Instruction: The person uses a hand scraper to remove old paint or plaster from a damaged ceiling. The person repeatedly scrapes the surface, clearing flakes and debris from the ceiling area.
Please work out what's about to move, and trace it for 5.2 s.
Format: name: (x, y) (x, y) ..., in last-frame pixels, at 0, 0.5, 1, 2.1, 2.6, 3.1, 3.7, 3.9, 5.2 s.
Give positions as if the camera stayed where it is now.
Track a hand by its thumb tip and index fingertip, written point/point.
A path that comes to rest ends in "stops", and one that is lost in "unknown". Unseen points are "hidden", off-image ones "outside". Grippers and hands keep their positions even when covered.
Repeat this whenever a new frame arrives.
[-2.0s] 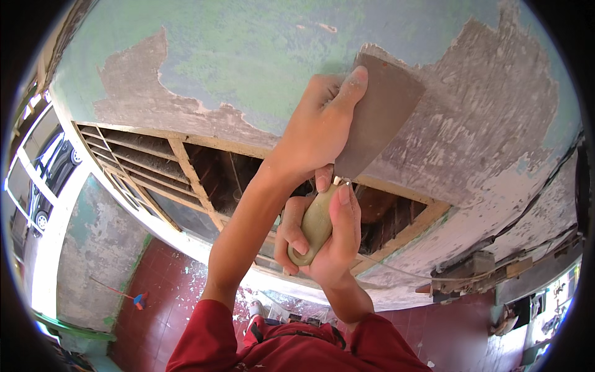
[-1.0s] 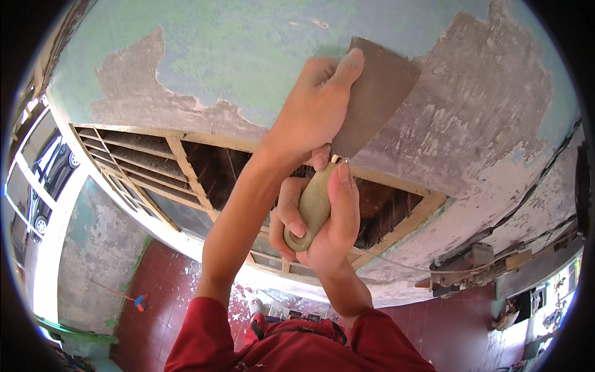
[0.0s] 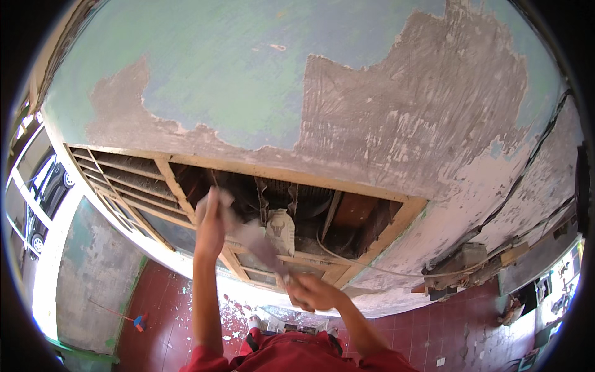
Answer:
metal scraper with wooden handle: (268, 258) (282, 311) (272, 303) (327, 216) (323, 209) (333, 219) (321, 212) (315, 206) (310, 201)
left hand: (211, 190)/(227, 203) (238, 341)/(231, 343) (238, 280)/(222, 271) (312, 228)/(323, 221) (329, 226)/(341, 211) (313, 260)/(350, 255) (306, 252)/(306, 238) (295, 233)/(307, 229) (306, 224)/(312, 216)
right hand: (286, 284)/(283, 289) (292, 324)/(297, 317) (276, 324)/(275, 321) (324, 249)/(306, 226) (319, 262)/(293, 243) (316, 259)/(296, 280) (310, 258)/(292, 271) (310, 252)/(288, 262) (305, 242)/(281, 256)

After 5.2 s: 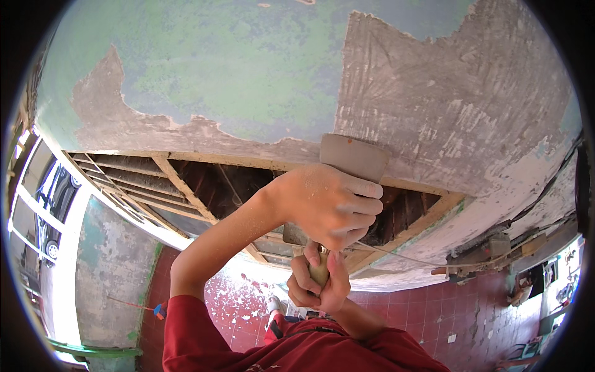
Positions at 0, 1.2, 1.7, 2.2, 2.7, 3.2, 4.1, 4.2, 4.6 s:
metal scraper with wooden handle: (342, 197) (344, 200) (345, 201) (349, 192) (351, 184) (348, 196) (344, 194) (347, 183) (349, 179)
left hand: (337, 224)/(345, 215) (327, 223)/(347, 223) (337, 226)/(343, 220) (341, 220)/(349, 215) (346, 212)/(352, 208) (345, 219)/(350, 217) (337, 223)/(345, 217) (336, 216)/(345, 209) (340, 212)/(352, 205)
right hand: (338, 247)/(310, 264) (332, 271)/(306, 267) (331, 265)/(309, 262) (335, 263)/(311, 260) (337, 256)/(313, 255) (335, 263)/(311, 260) (329, 263)/(309, 260) (331, 258)/(309, 253) (334, 256)/(309, 253)

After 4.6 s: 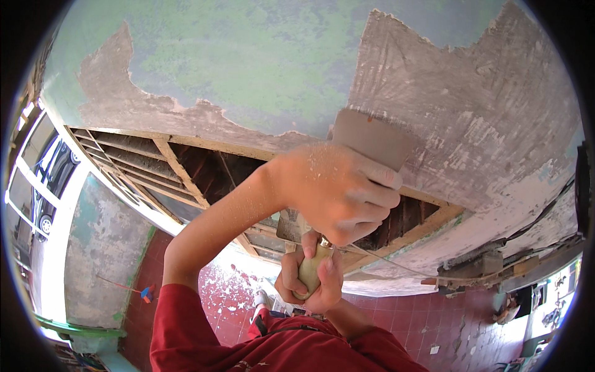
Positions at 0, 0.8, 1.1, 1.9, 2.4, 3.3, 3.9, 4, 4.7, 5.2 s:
metal scraper with wooden handle: (351, 180) (357, 175) (353, 189) (353, 182) (356, 173) (365, 154) (362, 152) (357, 169) (371, 130) (365, 157)
left hand: (338, 213)/(351, 208) (349, 210)/(357, 205) (353, 220)/(356, 209) (352, 212)/(358, 205) (361, 206)/(362, 201) (370, 197)/(367, 187) (375, 196)/(367, 186) (371, 203)/(363, 194) (382, 179)/(374, 168) (380, 197)/(369, 189)
right hand: (328, 257)/(302, 251) (336, 257)/(305, 251) (336, 259)/(307, 255) (330, 260)/(304, 252) (339, 251)/(308, 247) (350, 242)/(314, 239) (343, 241)/(310, 241) (341, 247)/(309, 246) (355, 223)/(316, 222) (350, 244)/(314, 240)

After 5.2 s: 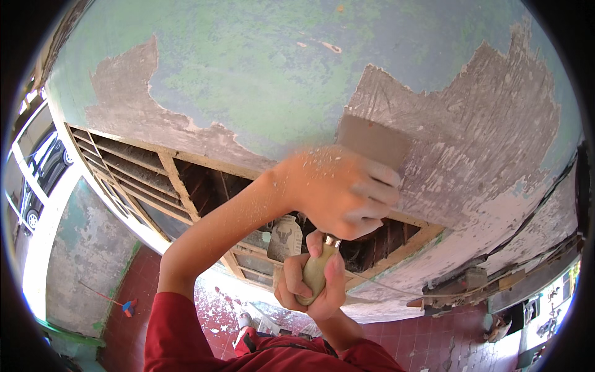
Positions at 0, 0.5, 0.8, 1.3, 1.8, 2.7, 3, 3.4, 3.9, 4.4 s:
metal scraper with wooden handle: (352, 181) (356, 171) (353, 177) (357, 159) (362, 154) (357, 168) (357, 159) (362, 152) (360, 160) (363, 145)
left hand: (365, 216)/(356, 208) (367, 207)/(356, 200) (376, 211)/(362, 203) (370, 197)/(355, 190) (371, 195)/(359, 188) (368, 205)/(365, 197) (364, 196)/(364, 189) (374, 195)/(364, 186) (372, 200)/(365, 192) (375, 190)/(365, 181)
right hand: (339, 254)/(308, 252) (341, 245)/(307, 244) (337, 251)/(308, 249) (339, 238)/(308, 236) (346, 239)/(311, 235) (345, 245)/(310, 243) (342, 238)/(310, 236) (347, 230)/(310, 228) (340, 240)/(307, 235) (352, 225)/(313, 225)

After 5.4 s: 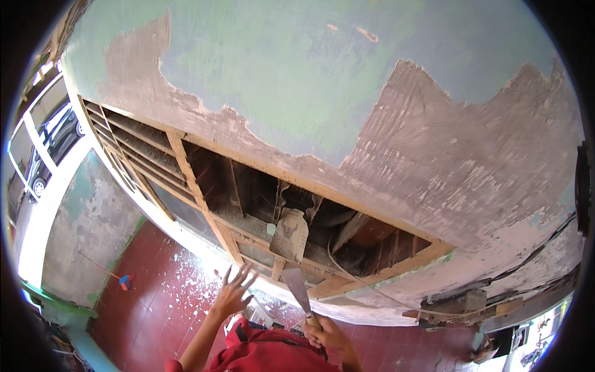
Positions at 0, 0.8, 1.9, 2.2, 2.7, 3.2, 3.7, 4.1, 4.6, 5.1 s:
metal scraper with wooden handle: (301, 297) (305, 288) (337, 235) (336, 236) (337, 231) (341, 233) (341, 228) (340, 230) (336, 234) (346, 226)
left hand: (254, 296)/(256, 274) (241, 247)/(270, 247) (339, 206)/(355, 210) (337, 204)/(350, 212) (336, 195)/(340, 214) (342, 194)/(344, 217) (338, 188)/(341, 216) (340, 189)/(349, 209) (333, 205)/(340, 223) (341, 191)/(356, 202)
right hand: (304, 325)/(302, 325) (299, 312)/(300, 319) (312, 286)/(302, 264) (308, 286)/(298, 267) (302, 281)/(291, 263) (310, 280)/(295, 262) (305, 279)/(293, 263) (302, 279)/(291, 263) (309, 279)/(291, 259) (312, 280)/(293, 255)

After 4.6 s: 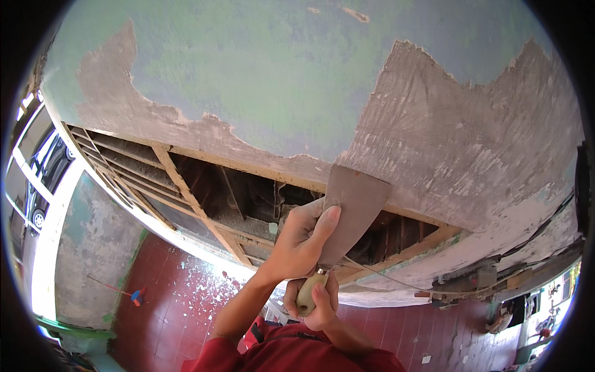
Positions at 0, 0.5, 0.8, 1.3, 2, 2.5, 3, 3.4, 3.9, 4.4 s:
metal scraper with wooden handle: (340, 233) (350, 225) (353, 223) (351, 226) (357, 214) (353, 224) (354, 223) (349, 224) (350, 216) (350, 227)
left hand: (334, 205)/(343, 221) (341, 190)/(356, 198) (347, 184)/(359, 197) (345, 185)/(361, 194) (348, 173)/(364, 182) (347, 177)/(362, 186) (347, 179)/(361, 190) (341, 182)/(353, 194) (342, 177)/(356, 183) (345, 180)/(361, 187)

